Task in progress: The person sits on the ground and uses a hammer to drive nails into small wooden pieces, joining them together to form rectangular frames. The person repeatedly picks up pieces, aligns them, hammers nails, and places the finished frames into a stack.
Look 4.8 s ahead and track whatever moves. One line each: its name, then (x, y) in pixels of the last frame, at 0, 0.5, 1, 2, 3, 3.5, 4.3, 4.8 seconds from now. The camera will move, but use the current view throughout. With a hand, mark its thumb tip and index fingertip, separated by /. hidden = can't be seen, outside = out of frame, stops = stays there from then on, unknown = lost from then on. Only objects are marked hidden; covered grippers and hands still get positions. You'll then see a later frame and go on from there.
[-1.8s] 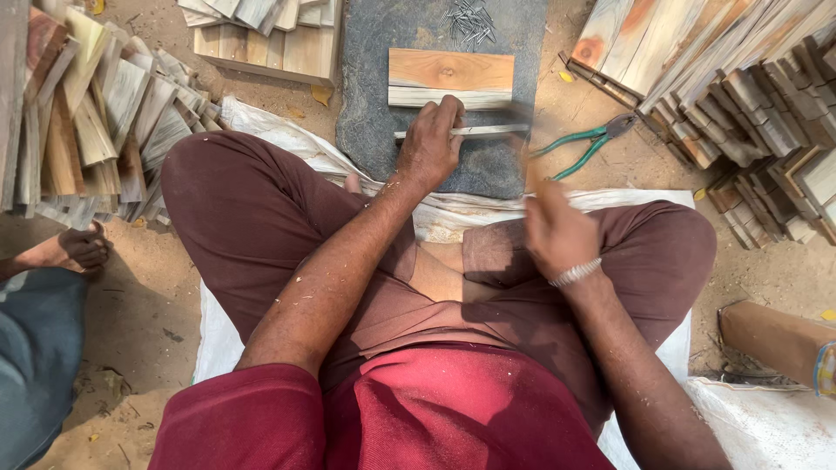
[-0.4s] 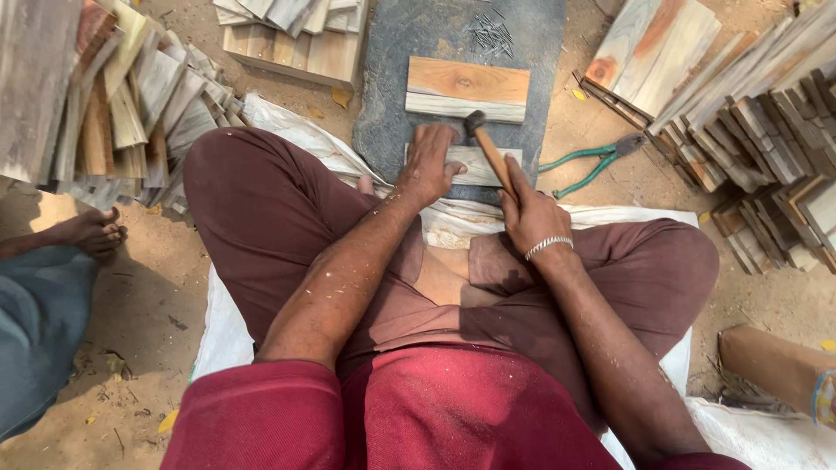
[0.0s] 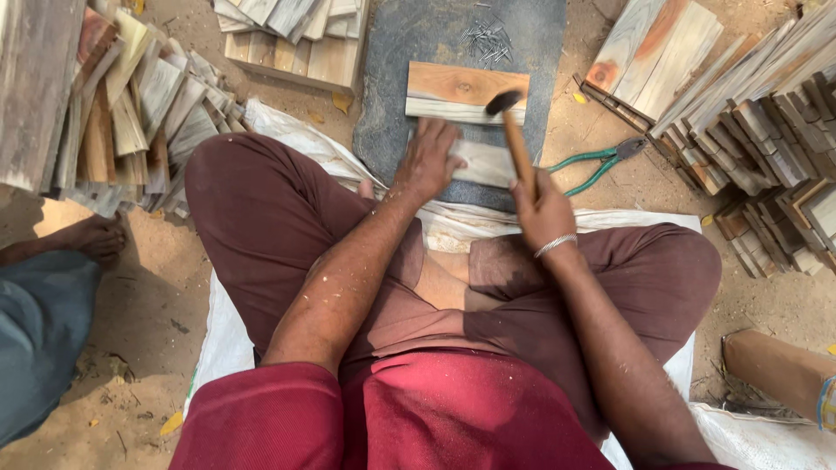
claw hammer with wooden handle: (517, 148) (529, 129) (530, 130) (572, 45) (541, 146) (611, 142) (589, 153) (626, 171)
wide pale grey plank: (473, 163) (464, 162) (468, 165) (468, 170) (487, 122) (489, 115) (509, 110) (515, 136)
narrow pale grey wood strip: (464, 111) (471, 125) (479, 127) (473, 133) (493, 111) (494, 104) (516, 99) (545, 134)
left hand: (464, 163)/(457, 134) (429, 142)/(415, 117) (432, 146)/(416, 124) (456, 185)/(463, 146) (432, 107)/(452, 98) (440, 106)/(456, 90) (465, 108)/(468, 95) (511, 121)/(510, 106)
right hand: (511, 179)/(523, 178) (504, 161)/(528, 145) (510, 163)/(533, 147) (572, 80)/(572, 68) (543, 196)/(565, 149) (568, 192)/(621, 167) (562, 197)/(612, 150) (586, 219)/(646, 170)

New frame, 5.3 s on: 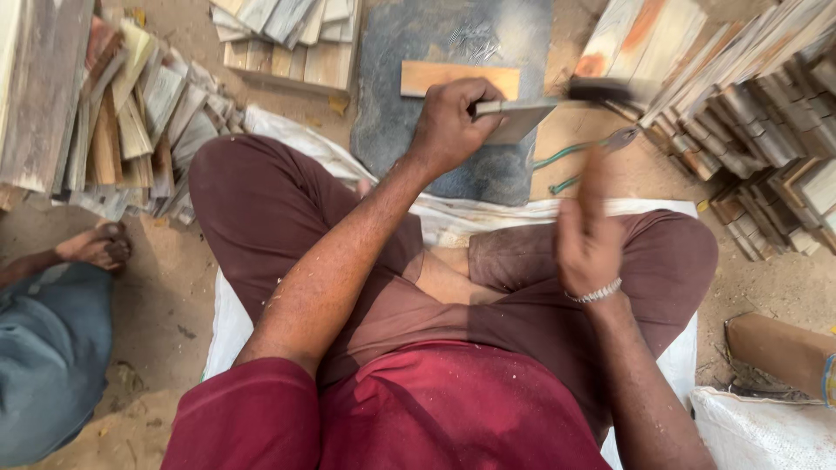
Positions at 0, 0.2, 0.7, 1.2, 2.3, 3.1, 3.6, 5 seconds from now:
claw hammer with wooden handle: (594, 163) (584, 149) (651, 151) (559, 158) (531, 168) (534, 169) (540, 168) (530, 163)
wide pale grey plank: (504, 125) (506, 129) (482, 119) (479, 139) (489, 143) (489, 143) (501, 137) (488, 132)
narrow pale grey wood strip: (533, 120) (532, 124) (488, 109) (479, 126) (489, 135) (489, 135) (502, 130) (488, 126)
left hand: (500, 116)/(498, 106) (498, 119)/(498, 105) (432, 123)/(443, 111) (414, 149)/(436, 124) (462, 102)/(457, 89) (451, 39)/(454, 33) (491, 121)/(489, 120) (490, 127)/(489, 125)
right hand: (571, 200)/(628, 149) (555, 200)/(589, 147) (607, 218)/(660, 175) (544, 195)/(575, 157) (526, 202)/(546, 175) (528, 205)/(545, 180) (535, 198)/(549, 175) (534, 193)/(548, 200)

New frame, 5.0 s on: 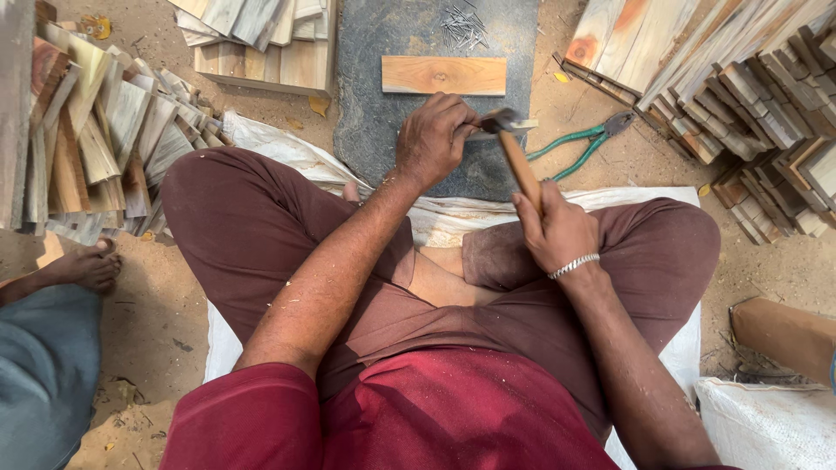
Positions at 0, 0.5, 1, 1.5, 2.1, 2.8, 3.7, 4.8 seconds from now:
claw hammer with wooden handle: (519, 163) (563, 174) (534, 163) (531, 162) (523, 133) (485, 144) (526, 123) (575, 49)
wide pale grey plank: (473, 132) (483, 130) (474, 136) (468, 137) (474, 159) (457, 161) (462, 172) (464, 175)
narrow pale grey wood strip: (473, 125) (482, 124) (474, 129) (468, 130) (469, 133) (456, 130) (462, 143) (463, 144)
orange-brown plank with knot: (444, 74) (444, 74) (444, 74) (444, 74) (444, 74) (444, 74) (462, 108) (462, 108)
left hand: (475, 126)/(473, 125) (471, 126)/(469, 125) (472, 121)/(470, 117) (458, 132)/(464, 101) (462, 186)/(451, 127) (444, 184)/(456, 136) (424, 139)/(409, 109) (454, 192)/(458, 128)
right hand: (523, 196)/(539, 202) (531, 197)/(543, 197) (535, 192)/(548, 192) (520, 193)/(537, 195) (512, 158)/(527, 160) (484, 166)/(501, 169) (501, 152)/(526, 132) (560, 81)/(571, 74)

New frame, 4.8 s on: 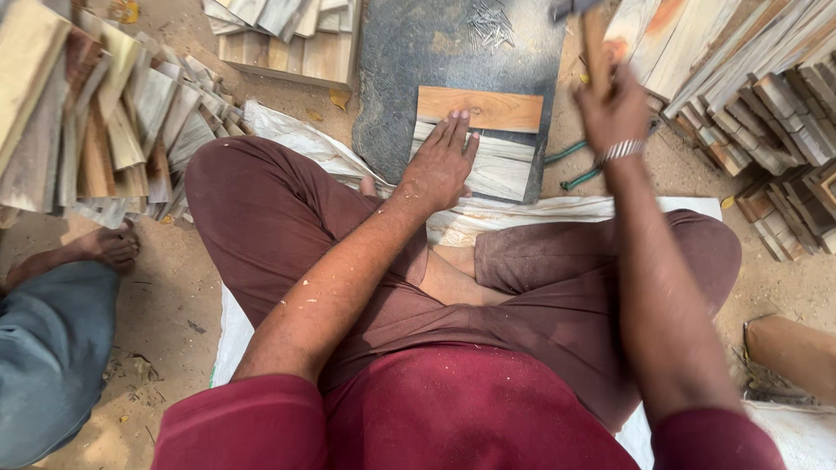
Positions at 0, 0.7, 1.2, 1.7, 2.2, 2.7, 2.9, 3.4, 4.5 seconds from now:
claw hammer with wooden handle: (596, 55) (572, 68) (592, 129) (606, 157) (627, 158) (616, 168) (747, 275) (579, 170) (724, 187)
wide pale grey plank: (478, 176) (475, 170) (495, 179) (499, 145) (488, 154) (486, 154) (493, 156) (495, 155) hidden
narrow pale grey wood strip: (478, 145) (477, 140) (505, 151) (506, 129) (491, 146) (489, 149) (496, 149) (498, 149) hidden
orange-brown plank with knot: (479, 110) (473, 106) (515, 130) (519, 110) (505, 136) (498, 143) (506, 143) (506, 145) (616, 131)
left hand: (467, 192)/(474, 129) (466, 185)/(465, 119) (466, 138)/(443, 69) (463, 127)/(447, 76) (436, 134)/(450, 130) (434, 141)/(448, 132) (436, 144)/(449, 134) (437, 140)/(455, 128) (609, 130)/(611, 112)
right hand: (578, 86)/(590, 79) (566, 111)/(569, 95) (559, 136)/(567, 135) (575, 147)/(584, 143) (607, 175)/(615, 171) (590, 207)/(610, 182) (575, 213)/(587, 201) (555, 205)/(579, 204) (669, 216)/(657, 220)

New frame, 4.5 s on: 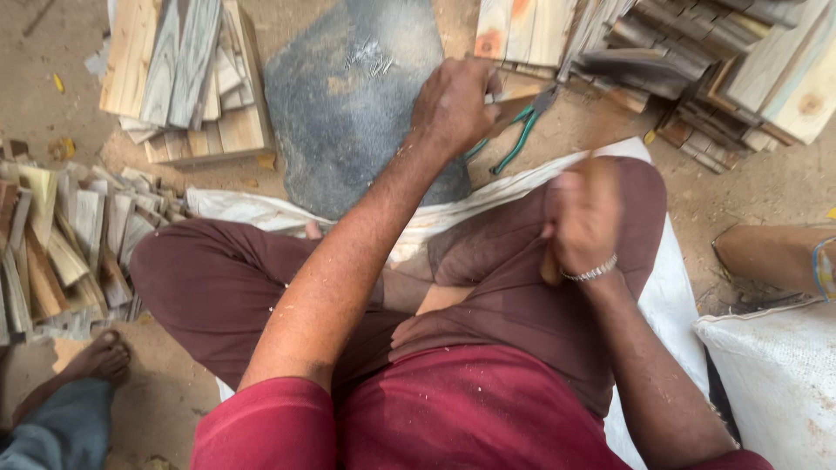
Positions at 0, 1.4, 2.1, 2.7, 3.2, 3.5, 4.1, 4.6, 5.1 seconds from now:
claw hammer with wooden handle: (598, 137) (502, 230) (460, 244) stops
wide pale grey plank: hidden (550, 10) (582, 2) stops
orange-brown plank with knot: (507, 111) outside outside outside outside stops
light yellow plank: (131, 55) (131, 55) (131, 55) (131, 55) (131, 55) (126, 50) (214, 28) (369, 112) (363, 116)
grey grained wood strip: (163, 63) (163, 63) (163, 63) (163, 63) (163, 63) (160, 63) (242, 61) (377, 143) (372, 148)
grey grained wood strip: (195, 63) (195, 63) (195, 63) (195, 63) (195, 63) (195, 71) (273, 85) (386, 169) (382, 171)
left hand: (496, 113)/(492, 96) (479, 65)/(445, 20) (304, 177)/(286, 155) (321, 167)/(301, 144) (236, 97)/(121, 91) (235, 98)/(135, 99) (278, 114)/(199, 78) (368, 186)/(330, 129) (362, 192)/(316, 142)
right hand: (563, 178)/(560, 184) (485, 234)/(484, 241) (488, 126)/(474, 75) (517, 72)/(504, 15) (264, 17)/outside (188, 16)/outside (302, 30)/outside (419, 145)/(427, 107) (420, 151)/(433, 105)

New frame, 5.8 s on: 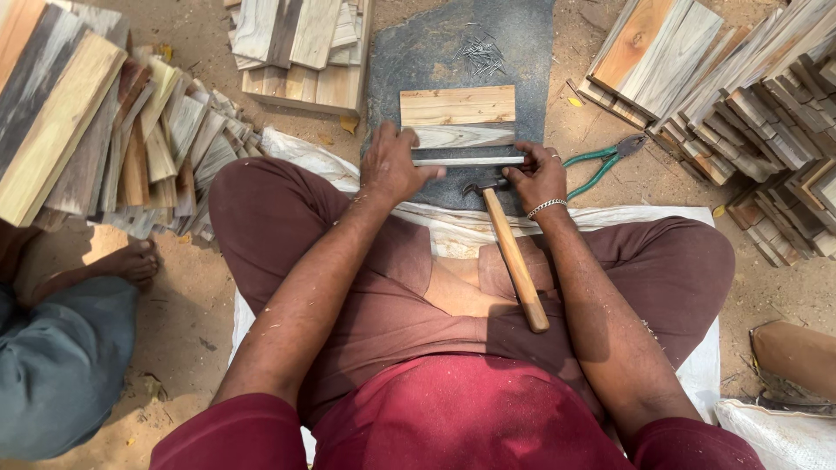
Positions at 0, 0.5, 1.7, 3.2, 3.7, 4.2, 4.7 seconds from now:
claw hammer with wooden handle: (511, 251) (508, 249) (542, 197) (523, 199) (542, 203) (507, 191) (509, 184)
left hand: (436, 172)/(414, 149) (464, 80)/(461, 78) (467, 160)/(467, 160) (471, 171)/(465, 160) (463, 169)/(462, 168) (462, 167)/(460, 165) (462, 165)/(457, 143)
right hand: (505, 172)/(517, 147) (494, 264)/(514, 207) (530, 216)/(531, 212) (521, 219)/(534, 211) (518, 219)/(533, 212) (514, 217)/(532, 218) (517, 213)/(534, 208)

